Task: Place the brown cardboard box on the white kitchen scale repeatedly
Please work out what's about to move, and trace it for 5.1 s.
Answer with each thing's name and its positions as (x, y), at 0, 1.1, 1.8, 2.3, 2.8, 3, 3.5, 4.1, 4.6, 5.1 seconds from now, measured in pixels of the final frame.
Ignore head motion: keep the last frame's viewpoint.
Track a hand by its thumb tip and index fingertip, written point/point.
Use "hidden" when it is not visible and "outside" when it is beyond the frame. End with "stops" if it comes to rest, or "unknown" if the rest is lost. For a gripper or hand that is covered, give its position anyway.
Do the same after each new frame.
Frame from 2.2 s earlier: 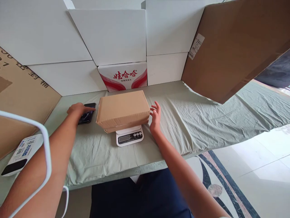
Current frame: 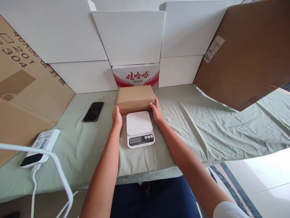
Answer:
small brown cardboard box: (136, 99) (137, 96) (138, 112) (140, 108) (137, 100) (137, 100) (137, 100) (139, 107) (138, 112) (135, 103)
left hand: (116, 104)/(121, 104) (114, 111)/(118, 108) (115, 132)/(116, 121) (115, 125)/(117, 117) (118, 109)/(120, 106) (111, 108)/(114, 104) (117, 109)/(119, 106) (113, 132)/(116, 120) (111, 134)/(112, 122) (108, 125)/(111, 115)
right hand: (150, 103)/(151, 95) (157, 110)/(160, 97) (160, 120)/(162, 107) (165, 114)/(164, 101) (153, 103)/(154, 94) (157, 102)/(160, 93) (151, 106)/(153, 96) (159, 125)/(165, 105) (160, 124)/(163, 108) (158, 113)/(161, 96)

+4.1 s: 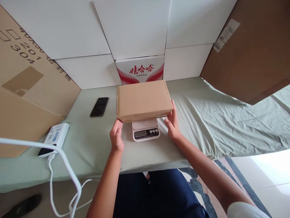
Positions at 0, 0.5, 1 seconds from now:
small brown cardboard box: (144, 101) (144, 106) (141, 96)
left hand: (120, 126)/(122, 114) (117, 127)/(118, 116) (115, 118)/(117, 109)
right hand: (165, 118)/(171, 99) (166, 118)/(169, 102) (164, 107)/(168, 89)

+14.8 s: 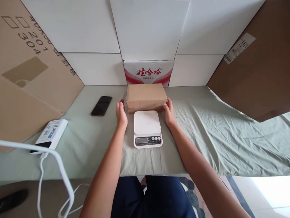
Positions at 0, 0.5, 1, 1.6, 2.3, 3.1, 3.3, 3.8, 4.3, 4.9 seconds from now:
small brown cardboard box: (146, 97) (149, 91) (148, 111) (148, 111) (150, 112) (150, 111) (150, 111) (150, 112) (151, 112) (146, 94)
left hand: (121, 101)/(124, 99) (125, 102)/(131, 100) (122, 125)/(128, 122) (123, 124)/(128, 117) (122, 125)/(125, 115) (116, 124)/(119, 113) (116, 123)/(119, 113) (119, 123)/(124, 113) (121, 122)/(127, 114) (121, 100)/(129, 97)
right hand: (163, 103)/(165, 96) (165, 104)/(171, 89) (165, 126)/(175, 108) (167, 125)/(175, 108) (169, 124)/(177, 107) (179, 118)/(183, 106) (178, 119)/(180, 107) (178, 120)/(178, 109) (174, 125)/(178, 107) (161, 102)/(164, 91)

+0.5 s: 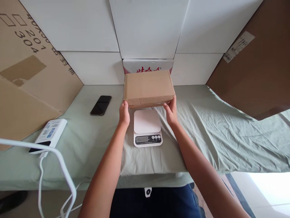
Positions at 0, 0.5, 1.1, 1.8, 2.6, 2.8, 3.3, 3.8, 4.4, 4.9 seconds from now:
small brown cardboard box: (149, 90) (148, 111) (148, 111) (149, 111) (150, 110) (150, 110) (150, 111) (151, 112) (145, 94) (146, 97)
left hand: (124, 102)/(130, 99) (122, 124)/(128, 121) (123, 123)/(128, 117) (121, 124)/(125, 114) (116, 123)/(118, 112) (116, 122)/(119, 112) (118, 122)/(124, 112) (121, 121)/(127, 113) (121, 99)/(128, 97) (112, 100)/(119, 96)
right hand: (164, 103)/(171, 88) (165, 125)/(175, 107) (166, 124)/(175, 107) (169, 123)/(176, 106) (178, 117)/(182, 105) (178, 118)/(180, 107) (178, 119)/(178, 108) (174, 123)/(178, 106) (161, 101)/(164, 90) (164, 102)/(169, 92)

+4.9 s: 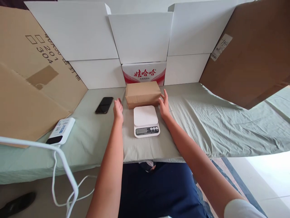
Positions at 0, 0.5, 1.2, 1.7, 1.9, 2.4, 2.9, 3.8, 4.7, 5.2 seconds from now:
small brown cardboard box: (143, 94) (144, 92) (145, 105) (145, 106) (145, 106) (145, 106) (141, 88) (142, 96) (142, 95) (146, 100)
left hand: (114, 99)/(120, 97) (123, 99)/(127, 97) (120, 122)/(123, 113) (118, 123)/(122, 114) (120, 122)/(123, 114) (119, 122)/(122, 113) (119, 100)/(124, 98) (120, 103)/(124, 101) (123, 102)/(124, 99) (120, 121)/(123, 111)
right hand: (159, 98)/(164, 89) (158, 99)/(161, 88) (164, 114)/(168, 101) (164, 115)/(168, 101) (164, 115)/(167, 101) (165, 115)/(169, 101) (159, 99)/(161, 87) (157, 101)/(161, 92) (154, 102)/(160, 91) (162, 112)/(170, 97)

